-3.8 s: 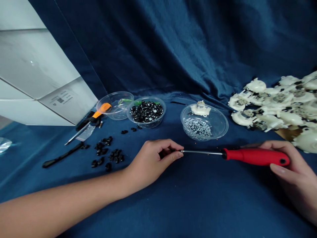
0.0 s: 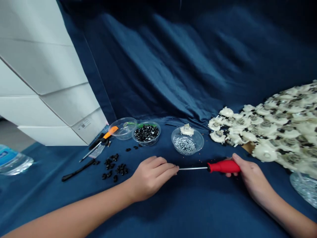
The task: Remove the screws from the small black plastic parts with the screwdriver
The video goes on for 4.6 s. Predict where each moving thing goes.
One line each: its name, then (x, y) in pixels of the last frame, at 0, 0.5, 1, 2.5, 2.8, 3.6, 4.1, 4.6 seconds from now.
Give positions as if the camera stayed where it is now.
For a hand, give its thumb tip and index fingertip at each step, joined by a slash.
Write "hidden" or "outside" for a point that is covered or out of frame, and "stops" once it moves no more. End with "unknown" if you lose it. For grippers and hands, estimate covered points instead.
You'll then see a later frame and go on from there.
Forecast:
red-handled screwdriver: (217, 167) (213, 161) (219, 165) (220, 158) (223, 154) (227, 159) (222, 161) (229, 156)
left hand: (173, 172)/(179, 169) (154, 126)/(154, 120) (126, 167)/(128, 159) (171, 156)/(174, 160) (171, 153)/(175, 162) (172, 161)/(180, 163) stops
right hand: (231, 155)/(227, 173) (234, 152)/(227, 169) (242, 156)/(233, 171) (238, 159)/(225, 152) (235, 162)/(231, 149) (252, 159)/(230, 156) (246, 159)/(227, 156) (246, 163)/(241, 151)

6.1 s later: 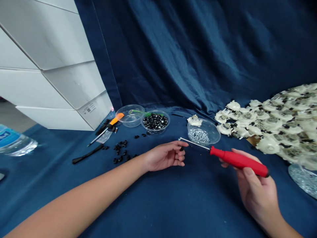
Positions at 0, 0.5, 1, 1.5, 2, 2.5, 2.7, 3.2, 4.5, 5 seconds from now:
red-handled screwdriver: (224, 155) (231, 157) (231, 156) (226, 159) (226, 162) (228, 167) (228, 168) (234, 165) (239, 154) (237, 154)
small silver screw: (180, 139) (183, 143) (186, 152) (183, 160) (181, 166) (183, 177) (185, 180) (190, 173) (191, 150) (191, 151)
left hand: (183, 148)/(188, 147) (183, 143)/(186, 150) (181, 156)/(173, 159) (182, 167)/(171, 164) (183, 175)/(170, 169) (181, 186)/(173, 180) (183, 189)/(173, 180) (190, 178)/(179, 177) (188, 154)/(189, 148) (190, 155)/(188, 151)
right hand: (243, 166)/(237, 150) (254, 162)/(243, 150) (256, 153)/(238, 151) (250, 154)/(232, 152) (250, 157)/(233, 154) (251, 158)/(235, 157) (250, 158)/(237, 157) (254, 156)/(244, 154) (262, 152)/(247, 148) (261, 154)/(246, 149)

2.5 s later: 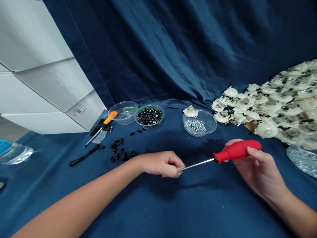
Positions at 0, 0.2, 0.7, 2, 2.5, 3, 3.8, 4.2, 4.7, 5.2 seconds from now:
red-handled screwdriver: (224, 155) (224, 157) (230, 153) (234, 142) (233, 142) (234, 142) (225, 143) (219, 141) stops
small black plastic part: hidden hidden hidden (182, 142) (182, 144) (183, 144) (180, 141) (176, 137) stops
small silver screw: (179, 170) (181, 172) (186, 165) (187, 142) (187, 143) (187, 143) (184, 141) (180, 137) stops
left hand: (177, 179)/(169, 174) (180, 181)/(169, 174) (186, 170)/(175, 170) (183, 147)/(184, 141) (185, 148)/(183, 144) (185, 148)/(183, 145) (184, 145)/(181, 142) (181, 141)/(179, 137) stops
right hand: (246, 145)/(230, 145) (246, 145)/(232, 145) (250, 143)/(240, 141) (258, 137)/(243, 135) (257, 139)/(242, 136) (256, 139)/(243, 136) (244, 135)/(236, 143) (235, 137)/(232, 143) (240, 138)/(235, 138) (235, 138)/(234, 144)

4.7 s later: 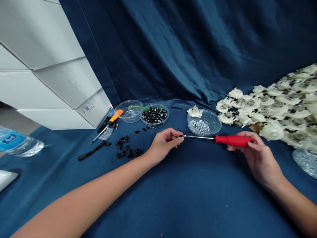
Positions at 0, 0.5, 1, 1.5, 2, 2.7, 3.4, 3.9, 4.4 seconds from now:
right hand: (245, 139)/(239, 139) (240, 139)/(239, 145) (242, 140)/(241, 138) (241, 140)/(241, 144) (240, 139)/(239, 144) (241, 139)/(241, 147) (240, 137)/(242, 150) (250, 138)/(244, 139) (243, 137)/(241, 145)

